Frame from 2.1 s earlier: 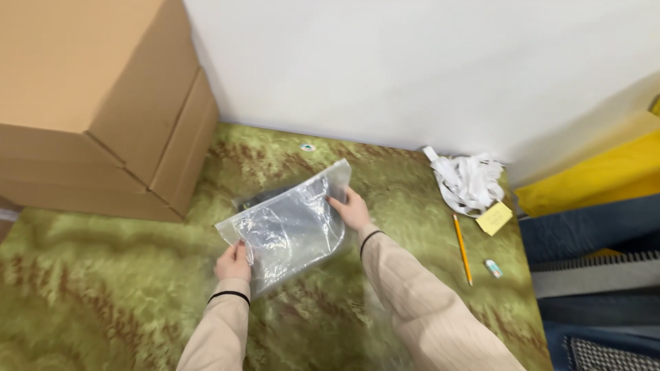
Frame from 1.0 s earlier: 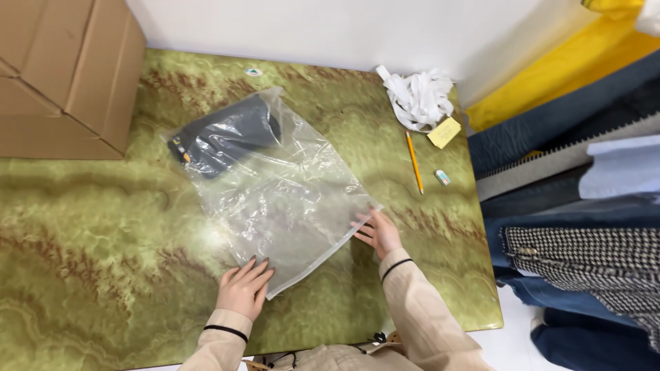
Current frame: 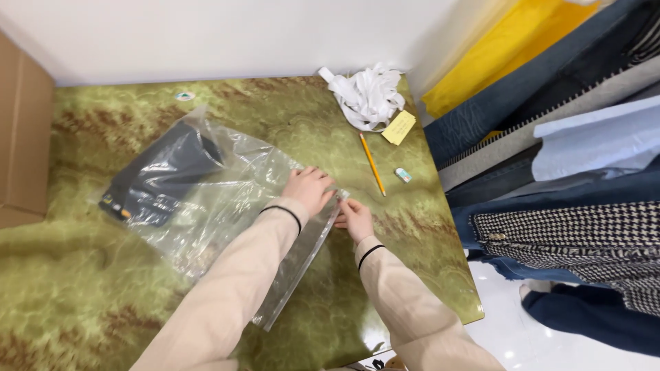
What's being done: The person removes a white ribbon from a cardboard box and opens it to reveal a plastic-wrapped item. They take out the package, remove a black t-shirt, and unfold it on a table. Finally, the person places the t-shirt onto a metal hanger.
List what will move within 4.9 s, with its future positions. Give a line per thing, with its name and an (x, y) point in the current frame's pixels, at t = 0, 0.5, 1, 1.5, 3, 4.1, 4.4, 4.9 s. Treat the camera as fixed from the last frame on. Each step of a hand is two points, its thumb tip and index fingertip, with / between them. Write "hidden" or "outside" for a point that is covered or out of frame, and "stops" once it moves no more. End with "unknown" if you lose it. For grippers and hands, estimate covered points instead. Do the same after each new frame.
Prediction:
clear plastic zip bag: (222, 206) (222, 201) (226, 191) (224, 183) (236, 196) (240, 199) (237, 196) (228, 192)
black t-shirt: (163, 173) (163, 173) (163, 173) (163, 173) (163, 173) (163, 173) (163, 173) (175, 181)
left hand: (332, 193)/(331, 185) (347, 191)/(341, 190) (350, 160)/(343, 160) (323, 136)/(315, 137) (324, 243)/(314, 244) (314, 239)/(310, 240) (306, 242)/(302, 242) (256, 243)/(247, 244)
right hand: (339, 200)/(336, 205) (341, 196)/(336, 199) (338, 201)/(335, 204) (320, 263)/(318, 271) (306, 286)/(307, 295) (314, 243)/(311, 236) (271, 211)/(263, 201) (189, 215)/(143, 169)

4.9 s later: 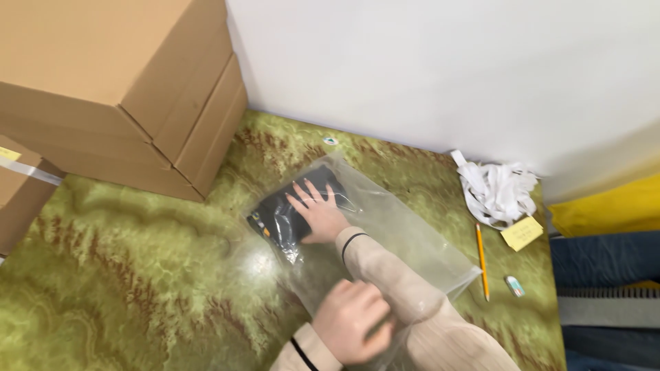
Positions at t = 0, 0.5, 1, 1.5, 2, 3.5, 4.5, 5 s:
clear plastic zip bag: (356, 247) (351, 255) (348, 252) (339, 252) (334, 249) (338, 261) (343, 256) (344, 249)
black t-shirt: (297, 209) (312, 214) (335, 249) (388, 296) (446, 352) hidden hidden hidden
left hand: (386, 319)/(376, 315) (269, 218)/(262, 204) (277, 227)/(267, 212) (281, 232)/(268, 212) (334, 268)/(321, 241) (326, 162)/(323, 164) (335, 155)/(323, 160) (330, 156)/(327, 153)
right hand: (303, 246)/(288, 196) (302, 244)/(297, 198) (312, 273)/(327, 220) (367, 310)/(386, 263) (422, 347)/(455, 313) (448, 272)/(447, 273) (454, 268)/(452, 269) (454, 269)/(452, 269)

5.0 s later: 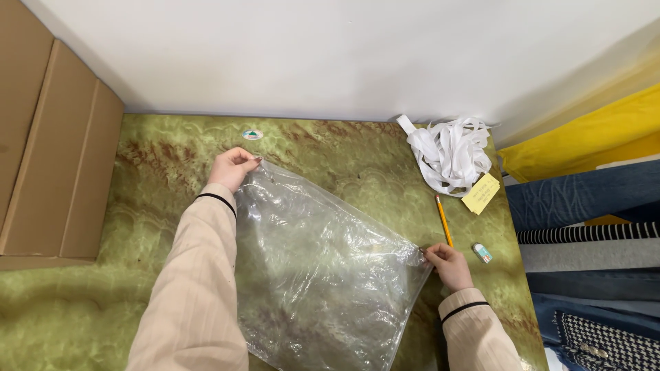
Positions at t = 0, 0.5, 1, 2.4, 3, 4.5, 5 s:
clear plastic zip bag: (304, 270) (303, 272) (304, 273) (300, 279) (302, 302) (286, 293) (300, 312)
left hand: (259, 162)/(255, 159) (259, 154)/(254, 149) (261, 162)/(263, 158) (270, 265)/(257, 234) outside/(301, 369) (213, 321)/(200, 324) (221, 336)/(203, 325)
right hand: (426, 254)/(425, 254) (425, 254)/(425, 255) (424, 254)/(423, 256) (399, 263)/(420, 241) (410, 278)/(424, 287) (360, 279)/(371, 264) (379, 291)/(390, 298)

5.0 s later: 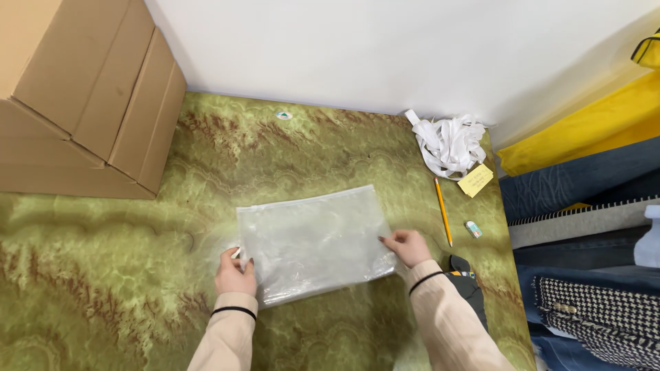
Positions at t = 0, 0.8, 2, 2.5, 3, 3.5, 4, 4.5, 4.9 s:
clear plastic zip bag: (315, 245) (323, 244) (332, 245) (376, 175) (392, 175) stops
black t-shirt: (466, 299) (466, 299) (466, 299) (466, 299) (470, 305) (464, 313) (414, 310) (386, 316) (383, 306)
left hand: (249, 262)/(236, 251) (302, 256)/(289, 230) (284, 224)/(278, 227) (338, 191)/(334, 196) (367, 208)/(353, 211) (392, 299)/(387, 302) (390, 302)/(374, 306) (339, 296)/(309, 289) (376, 337)/(350, 295)
right hand: (380, 238)/(389, 245) (345, 242)/(357, 216) (407, 227)/(410, 229) (438, 205)/(445, 196) (461, 294)/(488, 278) (440, 323)/(478, 299) (403, 306)/(413, 289) (378, 335)/(374, 317) (384, 312)/(376, 299)

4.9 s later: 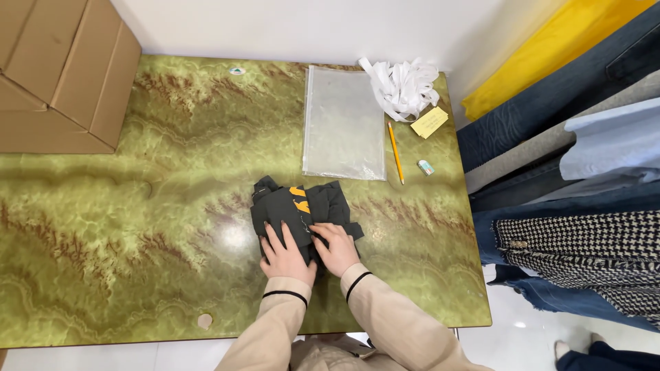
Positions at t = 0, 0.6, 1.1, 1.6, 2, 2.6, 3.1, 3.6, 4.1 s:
black t-shirt: (301, 225) (252, 231) (179, 212) (150, 215) (126, 215) (69, 231) (83, 238) (110, 217) (98, 165)
left hand: (311, 263)/(282, 225) (199, 251)/(186, 238) (246, 256)/(211, 223) (156, 241)/(124, 220) (180, 257)/(167, 217) (128, 257)/(80, 235) (99, 261)/(83, 240) (151, 196)/(148, 179) (145, 150)/(115, 142)
right hand: (315, 239)/(310, 229) (300, 244)/(302, 227) (246, 235)/(233, 225) (243, 230)/(251, 206) (240, 229)/(249, 205) (240, 232)/(249, 208) (242, 233)/(251, 210) (279, 250)/(302, 232) (281, 236)/(304, 226)

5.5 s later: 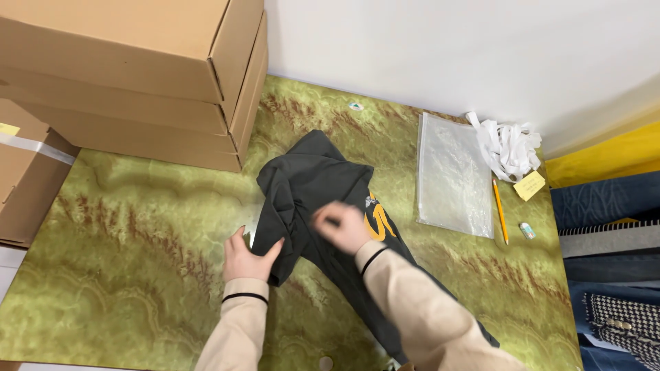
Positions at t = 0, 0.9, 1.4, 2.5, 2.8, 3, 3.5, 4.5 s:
black t-shirt: (340, 237) (332, 229) (321, 214) (324, 230) (324, 248) (324, 258) (339, 276) (318, 292)
left hand: (282, 241)/(244, 229) (204, 240)/(205, 241) (148, 236)/(132, 235) (319, 289)/(318, 295) (240, 304)/(244, 308) (242, 314)/(232, 320) (207, 339)/(201, 343) (216, 325)/(209, 328)
right hand: (316, 225)/(318, 225) (393, 152)/(396, 150) (424, 105)/(438, 96) (422, 263)/(422, 268) (450, 263)/(447, 264) (451, 268)/(448, 271) (477, 302)/(476, 305) (439, 318)/(440, 320)

